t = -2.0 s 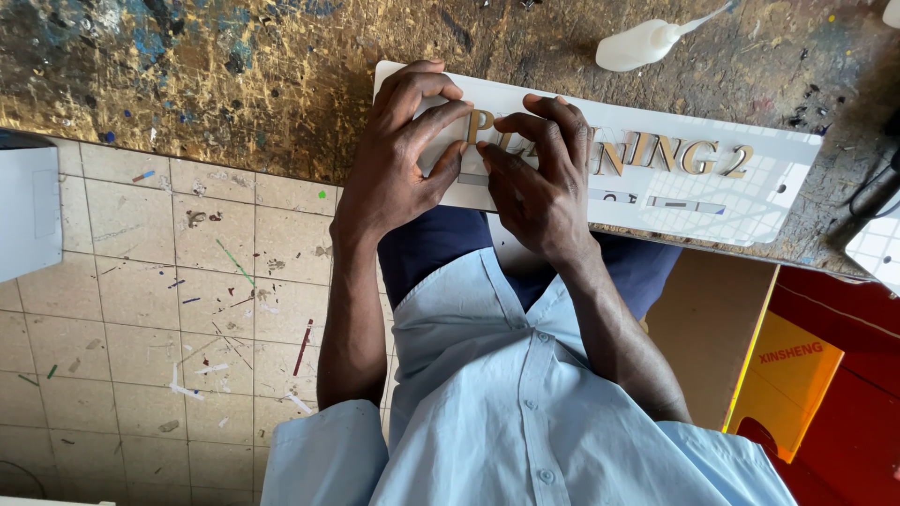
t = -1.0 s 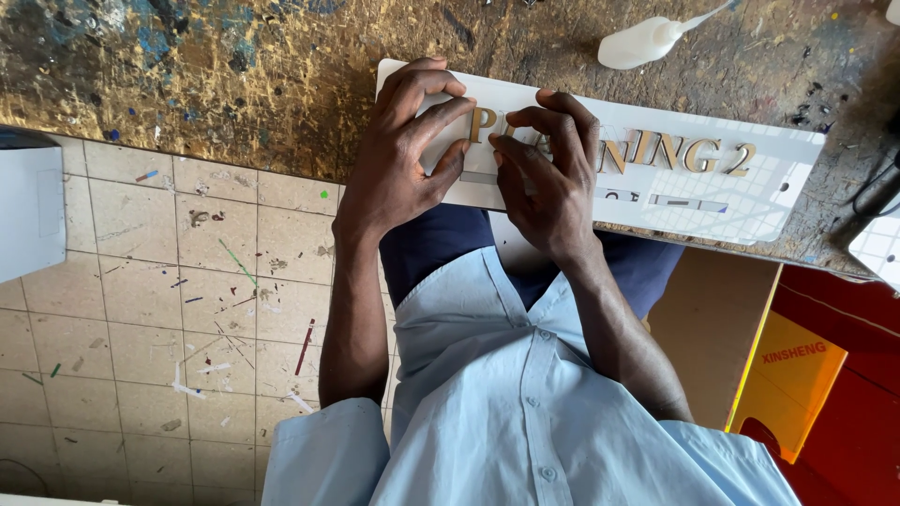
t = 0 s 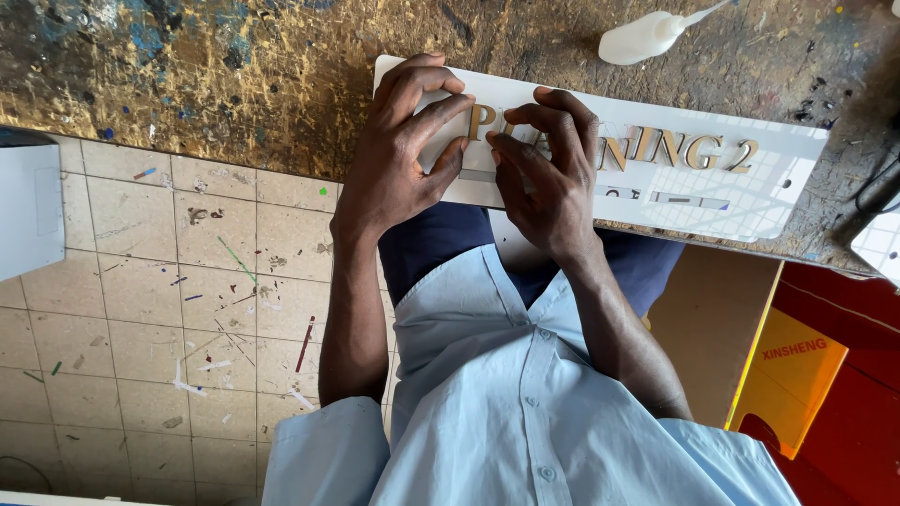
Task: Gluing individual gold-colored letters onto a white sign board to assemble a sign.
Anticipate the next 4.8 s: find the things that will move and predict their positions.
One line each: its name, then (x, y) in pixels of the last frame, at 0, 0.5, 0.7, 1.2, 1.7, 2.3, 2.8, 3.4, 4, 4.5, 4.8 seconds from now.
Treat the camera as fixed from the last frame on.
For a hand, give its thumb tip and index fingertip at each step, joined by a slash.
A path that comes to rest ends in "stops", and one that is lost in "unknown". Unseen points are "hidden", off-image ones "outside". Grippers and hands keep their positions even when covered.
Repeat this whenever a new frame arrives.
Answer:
gold letter L: (506, 129) (507, 129) (508, 131) (513, 134) (541, 136) (543, 135) (549, 147) (539, 188) (405, 109) (463, 91) (475, 91)
white plastic glue bottle: (641, 38) (641, 38) (641, 38) (641, 38) (641, 38) (641, 38) (641, 38) (641, 38) (641, 38) (679, 51) (647, 137)
left hand: (468, 134)/(473, 102) (454, 134)/(473, 100) (453, 135)/(471, 101) (460, 138)/(470, 106) (468, 140)/(475, 85) (470, 140)/(478, 101) (489, 151)/(494, 104) (532, 206)/(546, 167) (389, 143)/(425, 96) (459, 124)/(457, 74) (470, 116)/(469, 73)
right hand: (509, 143)/(492, 139) (520, 140)/(505, 137) (524, 138)/(521, 123) (503, 146)/(516, 118) (537, 148)/(553, 119) (539, 148)/(558, 117) (541, 161)/(562, 128) (532, 215)/(551, 163) (645, 90)/(735, 22) (658, 77)/outside (638, 146)/(665, 120)

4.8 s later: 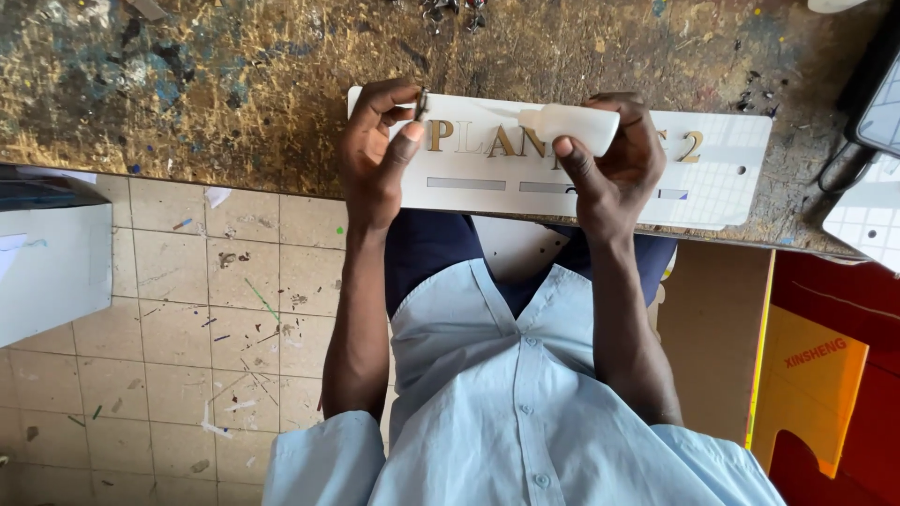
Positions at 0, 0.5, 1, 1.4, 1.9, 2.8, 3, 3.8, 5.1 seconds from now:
gold letter L: (420, 105) (376, 97) (413, 102) (419, 105) (425, 108) stops
white plastic glue bottle: (574, 129) (569, 138) (551, 145) (546, 144) (543, 145) (545, 153) (545, 155) (553, 156) (566, 155)
left hand: (416, 126)/(416, 92) (369, 116)/(384, 86) (407, 127)/(409, 92) (415, 127)/(413, 95) (418, 130)/(416, 95) (422, 131)/(419, 98) stops
right hand: (564, 138)/(590, 115) (562, 148)/(586, 128) (543, 151)/(563, 131) (536, 150)/(557, 133) (533, 150)/(554, 132) (533, 156)/(554, 143) (533, 158)/(554, 143) (541, 158)/(563, 145) (558, 153)/(577, 142)

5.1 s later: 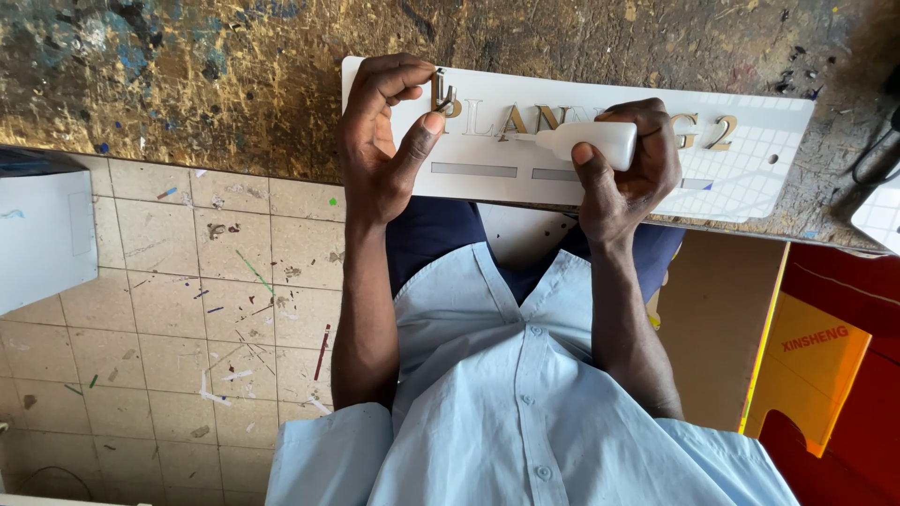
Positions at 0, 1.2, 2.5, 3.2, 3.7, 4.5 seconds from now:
gold letter L: (442, 93) (480, 106) (483, 110) (479, 112) stops
white plastic glue bottle: (592, 143) (625, 5) stops
left hand: (436, 118)/(430, 75) (471, 124)/(470, 81) (479, 124)/(479, 84) (465, 126)/(473, 94) stops
right hand: (586, 143)/(605, 128) (648, 60)/(697, 27) (500, 123)/(502, 118) (499, 124)/(500, 123) stops

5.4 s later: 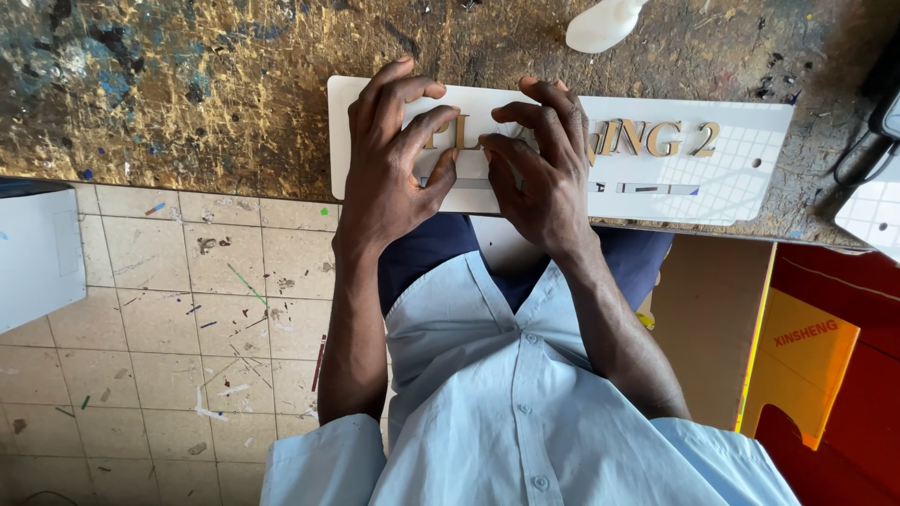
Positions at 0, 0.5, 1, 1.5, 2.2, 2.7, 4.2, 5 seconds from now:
left hand: (448, 146)/(454, 117) (447, 147)/(454, 118) (447, 148)/(454, 119) (447, 147)/(455, 118) (447, 148)/(454, 120) (447, 149)/(455, 116) (398, 130)/(431, 112) (494, 164)/(505, 126)
right hand: (495, 141)/(486, 144) (490, 142)/(484, 145) (486, 144)/(485, 145) (486, 143)/(484, 144) (486, 143)/(483, 144) (488, 144)/(483, 145) (560, 139)/(550, 137) (581, 41)/outside

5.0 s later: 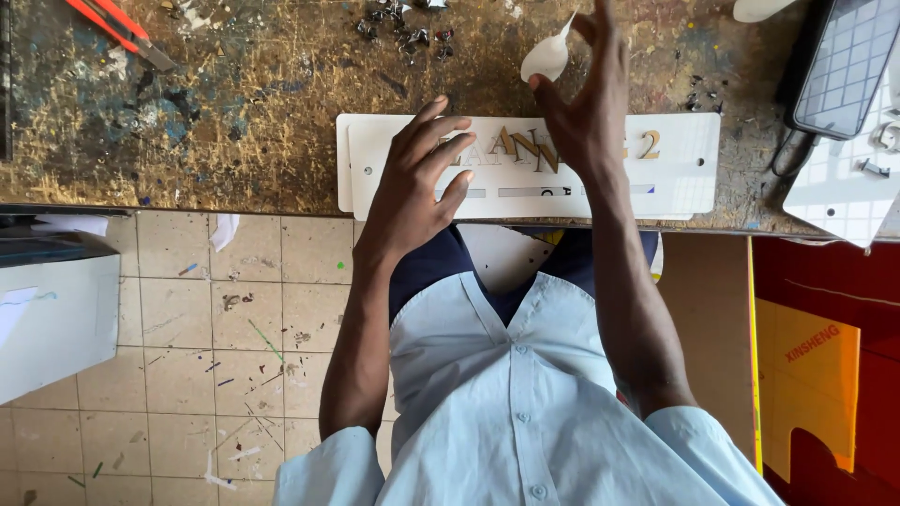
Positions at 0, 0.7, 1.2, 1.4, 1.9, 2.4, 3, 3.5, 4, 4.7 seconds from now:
gold letter A: (503, 142) (492, 138) (433, 122) (421, 106) (416, 101) (420, 107) (425, 107) stops
white plastic glue bottle: (544, 59) (593, 108) (581, 121) (582, 131) (560, 156) (563, 157) (557, 155) (553, 154) (557, 157) (559, 158)
left hand: (469, 171)/(474, 139) (496, 152)/(511, 122) (433, 137)/(428, 104) (423, 123)/(417, 92) (419, 119)/(414, 90) (422, 123)/(420, 96) (425, 124)/(418, 97) (425, 121)/(419, 100) stops
right hand: (531, 76)/(598, 1) (581, 116)/(618, 81) (569, 134)/(607, 92) (560, 146)/(594, 123) (544, 170)/(571, 141) (549, 169)/(572, 146) (544, 167)/(565, 142) (540, 164)/(563, 141) (545, 165)/(567, 147) (547, 165)/(570, 152)

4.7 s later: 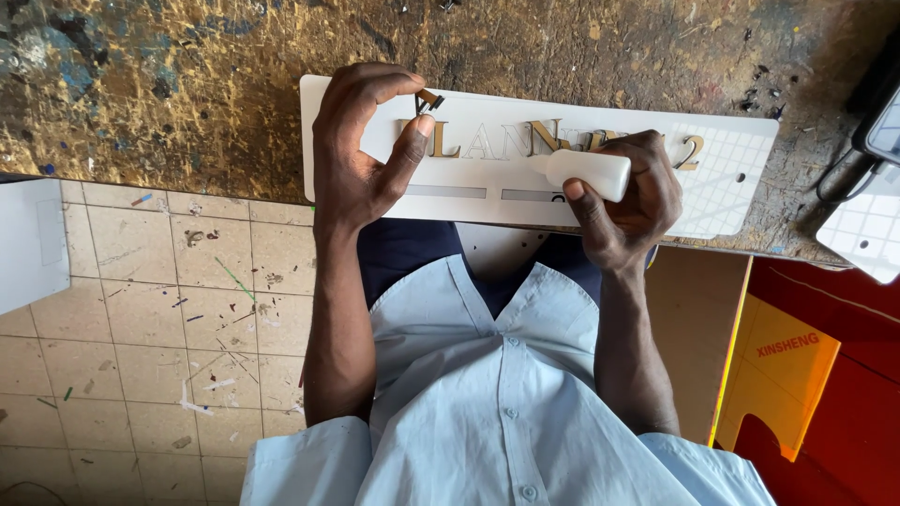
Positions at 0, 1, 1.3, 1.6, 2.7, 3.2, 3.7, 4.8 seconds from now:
gold letter A: (427, 103) (427, 103) (427, 104) (427, 104) (437, 111) (450, 121) (465, 124) (481, 143)
white plastic glue bottle: (586, 173) (571, 173) (567, 178) (565, 181) (610, 164) (622, 75) (610, 45) (610, 45)
left hand: (424, 117)/(420, 89) (424, 117)/(421, 90) (423, 118)/(421, 91) (423, 119)/(420, 91) (433, 128)/(428, 95) (448, 139)/(441, 105) (460, 145)/(454, 97) (464, 156)/(478, 115)
right hand: (571, 183)/(599, 161) (552, 189)/(584, 153) (549, 194)/(577, 160) (548, 196)/(575, 162) (595, 179)/(631, 159) (600, 92)/(637, 41) (584, 128)/(597, 124) (504, 160)/(502, 158)

